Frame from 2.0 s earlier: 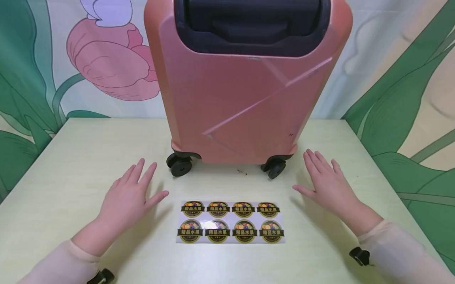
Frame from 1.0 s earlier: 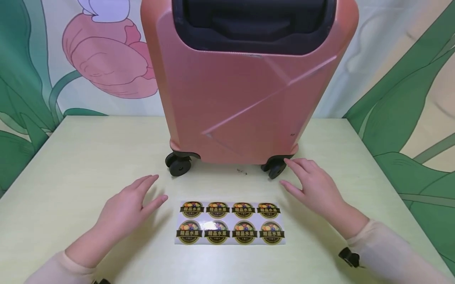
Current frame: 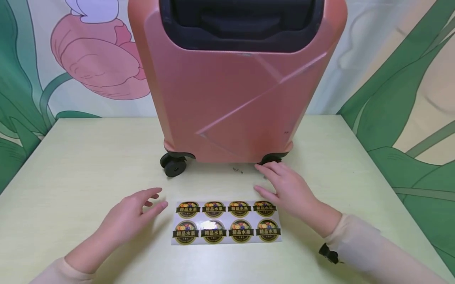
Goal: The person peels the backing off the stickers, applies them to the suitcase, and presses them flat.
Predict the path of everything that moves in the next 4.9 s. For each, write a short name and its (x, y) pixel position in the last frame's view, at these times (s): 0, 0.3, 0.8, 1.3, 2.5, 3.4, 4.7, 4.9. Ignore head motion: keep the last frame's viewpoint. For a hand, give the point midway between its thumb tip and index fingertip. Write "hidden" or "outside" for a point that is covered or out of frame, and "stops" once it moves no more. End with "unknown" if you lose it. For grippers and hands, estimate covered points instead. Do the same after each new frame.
white sheet of round stickers: (227, 222) (227, 222) (227, 222) (227, 222) (227, 220) (232, 216) (233, 212) (233, 211)
round black and gold fruit sticker: (186, 233) (186, 233) (186, 233) (186, 233) (186, 233) (195, 218) (195, 215) (196, 214)
left hand: (171, 191) (172, 193) (175, 197) (178, 203) (174, 198) (181, 196) (193, 218) (194, 216)
right hand: (253, 175) (248, 177) (242, 183) (235, 189) (213, 212) (204, 214) (203, 211) (203, 211)

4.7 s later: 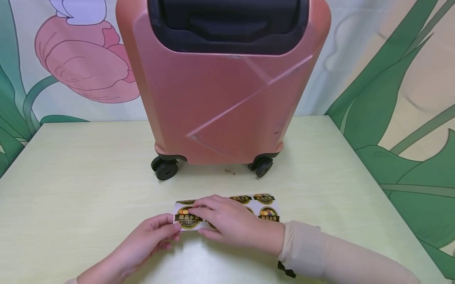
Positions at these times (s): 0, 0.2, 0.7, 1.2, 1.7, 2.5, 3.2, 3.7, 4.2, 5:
white sheet of round stickers: (226, 213) (227, 212) (228, 210) (227, 207) (227, 205) (227, 203) (226, 202) (225, 203) (224, 204) (222, 207)
round black and gold fruit sticker: (188, 218) (189, 217) (191, 214) (191, 212) (194, 213) (195, 212) stops
right hand: (196, 213) (196, 213) (194, 215) (193, 216) (192, 216) (194, 215) (193, 217) (192, 216) (193, 212) (198, 202)

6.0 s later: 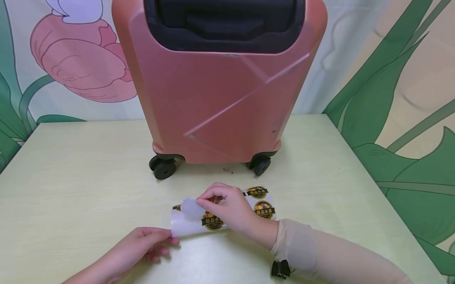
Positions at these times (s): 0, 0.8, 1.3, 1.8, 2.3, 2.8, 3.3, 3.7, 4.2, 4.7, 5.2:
round black and gold fruit sticker: (193, 208) (195, 209) (196, 207) (200, 202) (203, 199) (205, 199) (205, 194) (207, 190) (209, 189) stops
left hand: (180, 228) (179, 229) (175, 222) (184, 207) (195, 198) (199, 195) (201, 192) (202, 192) (204, 194) (203, 193) (202, 189)
right hand: (199, 199) (201, 199) (202, 197) (206, 193) (208, 190) (208, 190) (209, 191) (208, 193) (210, 194) (212, 193) (220, 181)

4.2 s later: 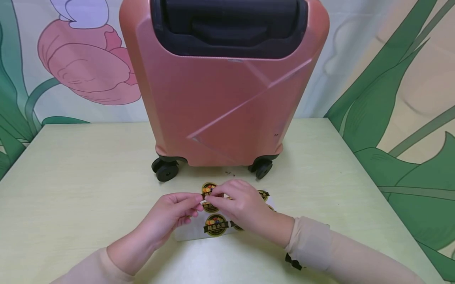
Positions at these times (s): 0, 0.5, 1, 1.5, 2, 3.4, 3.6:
round black and gold fruit sticker: (211, 192) (211, 191) (211, 189) (210, 184) (207, 173) (199, 134) (196, 128)
left hand: (206, 196) (205, 195) (204, 192) (201, 186) (197, 174) (148, 102) (148, 96)
right hand: (212, 196) (214, 195) (222, 184) (222, 182) (222, 176) (216, 138) (214, 133)

